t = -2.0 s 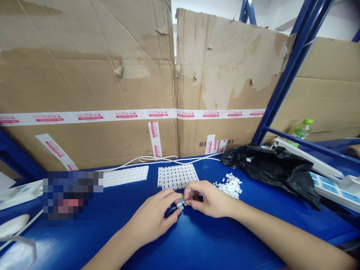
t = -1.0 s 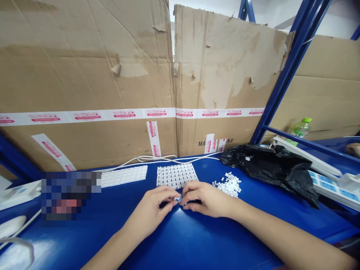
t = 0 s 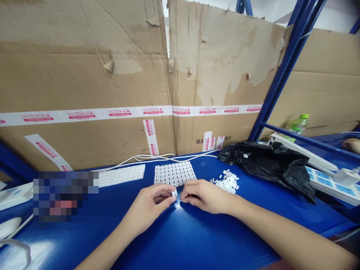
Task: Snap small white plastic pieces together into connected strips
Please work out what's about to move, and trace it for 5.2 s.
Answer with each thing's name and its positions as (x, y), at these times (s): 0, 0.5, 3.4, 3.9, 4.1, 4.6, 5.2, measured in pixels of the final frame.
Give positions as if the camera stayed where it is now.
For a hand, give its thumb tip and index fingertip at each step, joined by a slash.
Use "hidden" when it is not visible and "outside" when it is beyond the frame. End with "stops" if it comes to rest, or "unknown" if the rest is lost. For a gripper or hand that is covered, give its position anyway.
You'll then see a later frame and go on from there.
small white plastic block: (174, 194) (176, 196) (182, 187) stops
black smartphone: (65, 197) (65, 197) (75, 196) (75, 196) (75, 196) (76, 196) (76, 193)
left hand: (176, 198)/(177, 192) (180, 201)/(180, 194) (74, 178)/(82, 182) unknown
right hand: (185, 201)/(180, 205) (181, 196)/(178, 197) (183, 188)/(185, 186) stops

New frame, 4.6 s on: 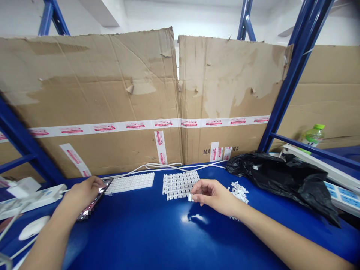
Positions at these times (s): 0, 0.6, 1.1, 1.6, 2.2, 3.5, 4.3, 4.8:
small white plastic block: (190, 197) (190, 199) (192, 201) (191, 205) (188, 223) (166, 216) hidden hidden
left hand: (96, 185)/(101, 187) (101, 180)/(106, 181) (127, 178)/(136, 175) (161, 200)/(173, 203) (186, 228)/(196, 217) (169, 210)/(171, 214) (189, 236)/(195, 243) (187, 231)/(198, 234)
right hand: (191, 199)/(192, 196) (190, 201)/(192, 197) (191, 203)/(188, 201) (191, 212)/(191, 205) (195, 206)/(194, 204) (217, 175)/(220, 179) (220, 196)/(217, 197) (216, 196)/(215, 194)

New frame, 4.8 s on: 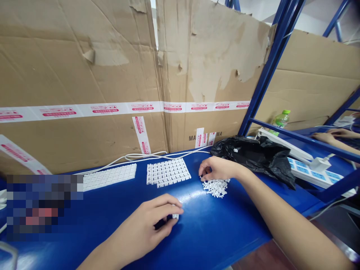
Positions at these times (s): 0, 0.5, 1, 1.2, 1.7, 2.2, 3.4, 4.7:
small white plastic block: (175, 216) (167, 197) (164, 193) (168, 195) (171, 198) (169, 195) (169, 197) (171, 198)
left hand: (173, 217)/(185, 218) (171, 200)/(171, 197) (166, 197)/(167, 188) (169, 200)/(169, 188) (173, 205)/(170, 190) (170, 201)/(171, 188) (170, 199)/(172, 197) (173, 206)/(177, 195)
right hand: (202, 180)/(200, 178) (197, 194)/(194, 197) (179, 207)/(177, 208) (177, 194)/(174, 196) (174, 197)/(170, 199) (178, 190)/(172, 191) (203, 174)/(198, 176) (202, 174)/(198, 177)

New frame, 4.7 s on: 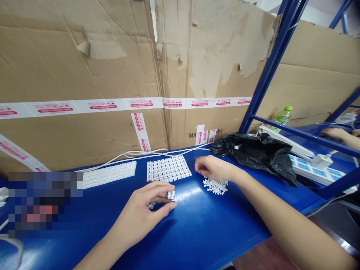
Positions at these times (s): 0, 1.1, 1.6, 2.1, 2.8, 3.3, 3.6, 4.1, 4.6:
small white plastic block: (151, 205) (151, 205) (151, 205) (151, 205) (151, 205) (168, 202) (169, 202) (164, 202) (150, 200)
small white plastic block: (171, 195) (172, 193) (171, 194) (173, 200) (174, 199) (177, 198) (175, 201) (171, 201) (157, 198)
left hand: (174, 203)/(177, 192) (171, 198)/(171, 185) (171, 199)/(172, 191) (173, 206)/(177, 199) (149, 206)/(163, 199) (166, 206)/(175, 192) (168, 206)/(176, 194) (166, 205)/(172, 193) (155, 201)/(163, 187)
right hand: (203, 171)/(198, 174) (177, 193)/(179, 189) (174, 194)/(177, 188) (175, 210)/(173, 193) (174, 206)/(171, 201) (178, 207)/(178, 198) (176, 209)/(177, 199) stops

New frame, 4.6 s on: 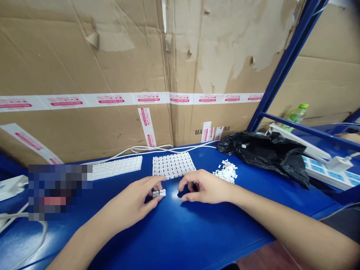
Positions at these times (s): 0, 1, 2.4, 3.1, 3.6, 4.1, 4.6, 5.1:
small white plastic block: hidden hidden (140, 194) (138, 191) (139, 181) (150, 172) (171, 189) (171, 193)
left hand: (161, 195)/(168, 182) (165, 194)/(167, 184) (146, 189)/(140, 195) (145, 192)/(142, 191) (147, 183)/(145, 181) (155, 176)/(153, 169) (177, 196)/(176, 186) (181, 201)/(176, 194)
right hand: (182, 205)/(179, 194) (180, 212)/(172, 196) (212, 152)/(213, 154) (222, 165)/(217, 166) (221, 161)/(212, 162) (207, 161)/(203, 164) (181, 190)/(175, 190) (180, 195)/(172, 194)

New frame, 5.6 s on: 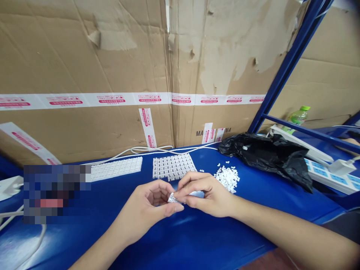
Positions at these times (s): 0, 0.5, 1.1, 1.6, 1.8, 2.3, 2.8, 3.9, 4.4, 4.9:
small white plastic block: (172, 198) (169, 191) (171, 189) (178, 197) (177, 197) (177, 200) (176, 199) (183, 188) (183, 189) (181, 196)
left hand: (184, 204)/(175, 200) (179, 196)/(171, 192) (179, 195)/(177, 188) (188, 205)/(186, 203) (186, 206)/(184, 203) (185, 210)/(181, 207) (186, 211)/(180, 209) (168, 184)/(178, 197) (162, 180)/(163, 185) (166, 201)/(169, 198)
right hand: (183, 203)/(175, 200) (203, 167)/(201, 168) (199, 163)/(199, 164) (187, 193)/(183, 196) (187, 200)/(184, 201) (188, 207)/(183, 205) (187, 204)/(184, 208) (187, 195)/(177, 188) (183, 198)/(178, 191) (183, 201)/(178, 198)

